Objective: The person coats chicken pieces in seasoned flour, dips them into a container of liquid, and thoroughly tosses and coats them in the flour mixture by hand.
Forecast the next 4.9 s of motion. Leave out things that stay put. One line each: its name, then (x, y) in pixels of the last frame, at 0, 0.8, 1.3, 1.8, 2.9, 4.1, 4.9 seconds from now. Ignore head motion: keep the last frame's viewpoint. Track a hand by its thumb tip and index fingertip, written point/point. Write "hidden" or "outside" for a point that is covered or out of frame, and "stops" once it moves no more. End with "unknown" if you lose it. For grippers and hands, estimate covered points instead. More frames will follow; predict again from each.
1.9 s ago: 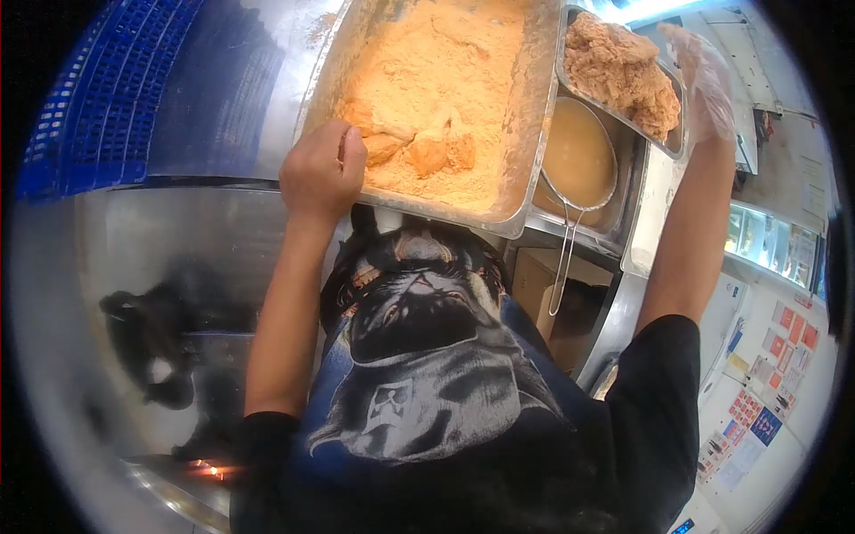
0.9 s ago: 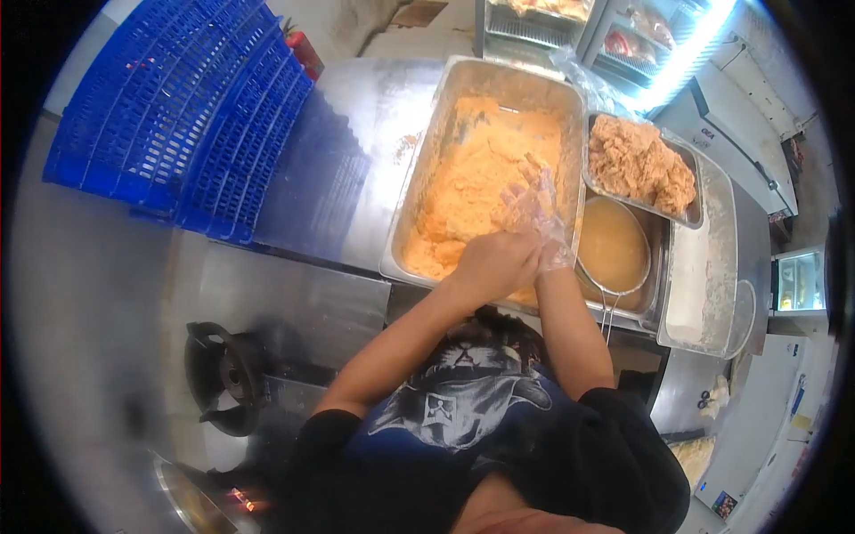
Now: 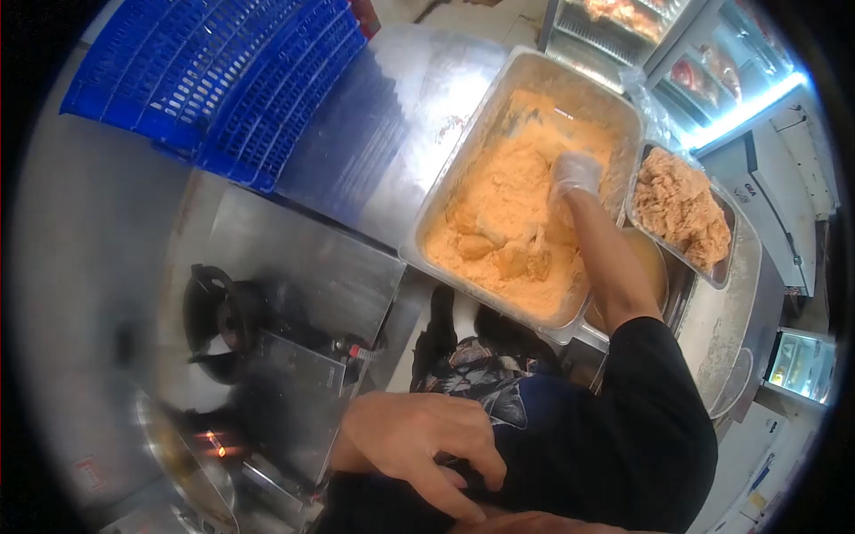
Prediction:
flour-coated chicken piece: hidden (650, 210) (638, 281) (641, 276) (515, 214) hidden hidden
left hand: (459, 484)/(475, 507) outside outside (399, 346)/(413, 326) (443, 210)/(416, 196) (440, 213)/(419, 201) (439, 213)/(418, 203)
right hand: (565, 162)/(566, 165) (666, 222)/(674, 207) (642, 283)/(649, 272) (644, 283)/(651, 272) (510, 214)/(515, 210) (506, 186)/(507, 166) (489, 187)/(485, 170)

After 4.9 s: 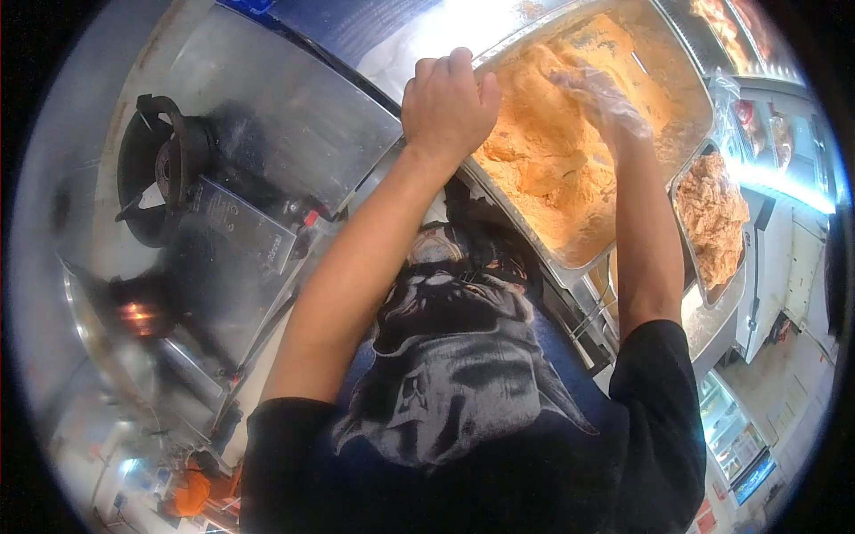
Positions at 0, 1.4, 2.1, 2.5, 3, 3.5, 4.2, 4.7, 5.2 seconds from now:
flour-coated chicken piece: hidden hidden (701, 182) (654, 233) (696, 200) (563, 62) (583, 107) stops
flour-coated chicken piece: hidden hidden hidden hidden hidden hidden (602, 134) (653, 247) (672, 174)
right hand: (547, 82)/(546, 64) (538, 98)/(533, 81) (708, 185)/(713, 169) (646, 230)/(662, 230) (697, 203)/(698, 189) (550, 92)/(552, 70) (627, 115)/(607, 108) (654, 237)/(661, 235) (693, 175)/(693, 166)

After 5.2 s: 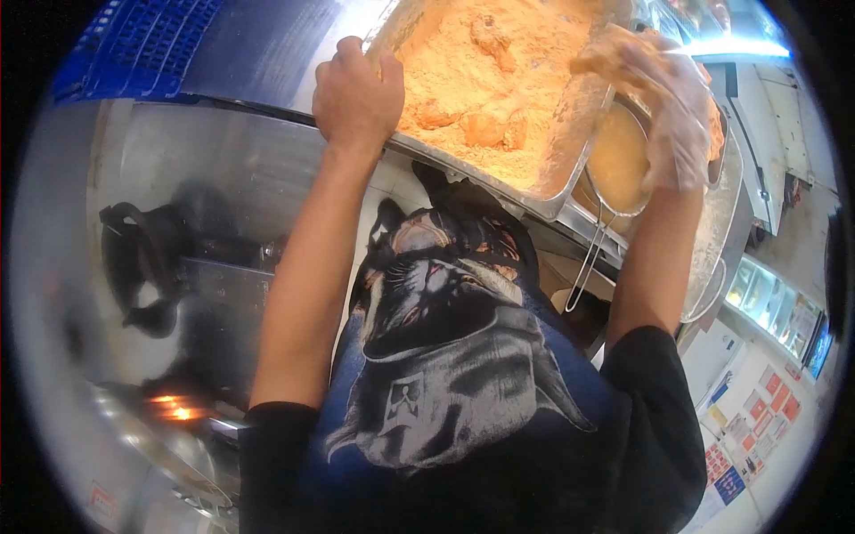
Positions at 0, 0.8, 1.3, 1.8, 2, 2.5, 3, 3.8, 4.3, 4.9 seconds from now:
left hand: (391, 55)/(356, 45) (382, 53)/(352, 44) (381, 53)/(352, 46) (381, 53)/(351, 46) (380, 53)/(350, 45) (377, 56)/(348, 49) (575, 146)/(558, 125) (507, 55)/(505, 16) (451, 15)/(448, 5) outside
right hand: (624, 48)/(623, 42) (409, 85)/(402, 75) (440, 111)/(432, 107) (501, 78)/(493, 68) (462, 107)/(445, 84) (505, 121)/(499, 112) (592, 15)/(536, 11) (578, 59)/(529, 51) (645, 81)/(605, 52) (586, 22)/(579, 14)

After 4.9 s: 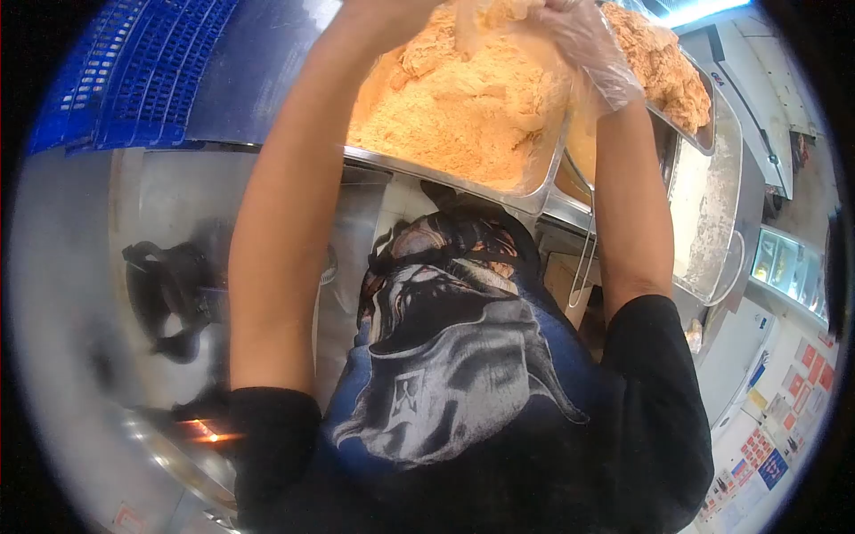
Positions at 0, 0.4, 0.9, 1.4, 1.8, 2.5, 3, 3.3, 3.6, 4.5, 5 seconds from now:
flour-coated chicken piece: hidden hidden hidden hidden hidden (535, 56) (623, 119) (612, 133) (595, 50) hidden hidden
flour-coated chicken piece: hidden hidden hidden hidden hidden hidden hidden hidden hidden (481, 128) (477, 102)
left hand: outside (424, 53)/outside (367, 69)/(338, 51) (365, 77)/(341, 60) (384, 89)/(367, 71) (384, 93)/(366, 75) (381, 91)/(364, 73) (384, 93)/(365, 74) (385, 91)/(367, 71) (379, 93)/(361, 74) (379, 93)/(360, 74)
right hand: (528, 10)/(522, 5) (676, 74)/(669, 59) (733, 228)/(744, 221) (404, 124)/(370, 112) (457, 102)/(438, 97) (532, 56)/(542, 40) (619, 113)/(634, 107) (610, 133)/(626, 129) (599, 43)/(607, 37) (488, 142)/(485, 122) (470, 119)/(475, 92)

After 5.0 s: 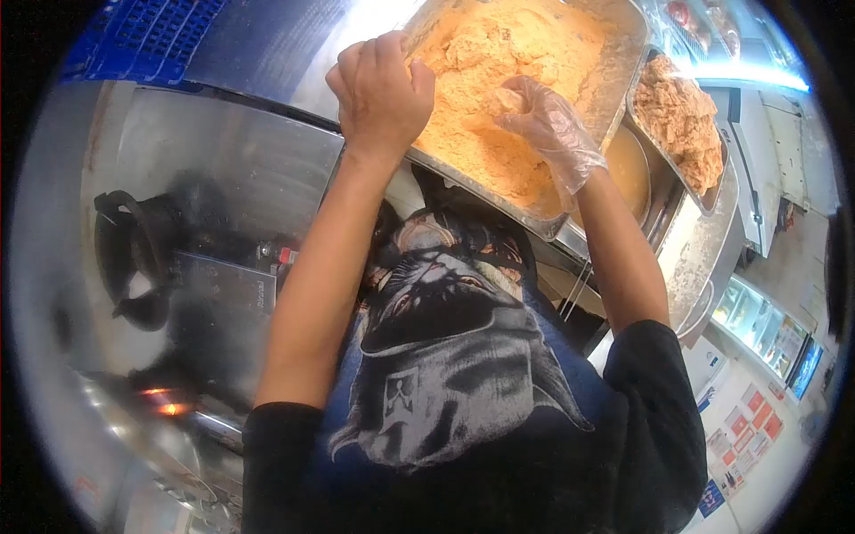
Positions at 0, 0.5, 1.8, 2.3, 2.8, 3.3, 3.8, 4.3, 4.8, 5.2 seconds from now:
flour-coated chicken piece: (510, 101) (592, 87) (548, 81) (497, 74) stops
flour-coated chicken piece: hidden hidden hidden hidden (504, 126) (500, 120) (575, 121) (637, 174) (671, 144) (505, 102)
right hand: (502, 119)/(512, 90) (602, 93)/(609, 72) (553, 77)/(558, 70) (513, 136)/(502, 122) (524, 125)/(527, 117) (482, 123)/(502, 116) (551, 110)/(575, 96) (624, 161)/(631, 161) (654, 131)/(652, 130) (516, 86)/(522, 92)

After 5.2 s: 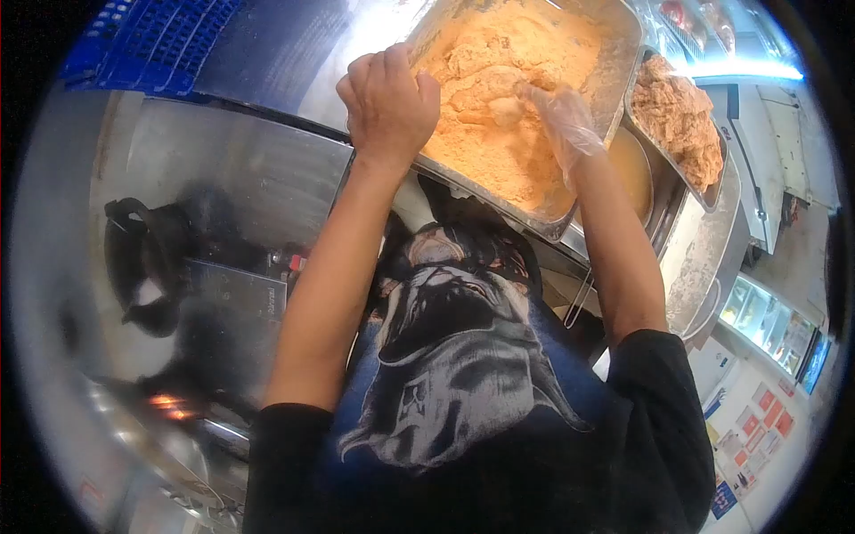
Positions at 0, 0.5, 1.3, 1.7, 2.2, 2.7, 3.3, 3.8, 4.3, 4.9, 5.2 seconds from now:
flour-coated chicken piece: (510, 109) (450, 122) (450, 122) hidden hidden hidden hidden hidden hidden hidden hidden
right hand: (519, 96)/(524, 102) (493, 161)/(513, 162) (487, 41)/(507, 32) (456, 59)/(465, 48) (440, 150)/(428, 118) (457, 80)/(465, 67) (453, 118)/(462, 104) (422, 98)/(417, 85) (454, 135)/(432, 112) (481, 144)/(453, 115) (479, 92)/(482, 60)

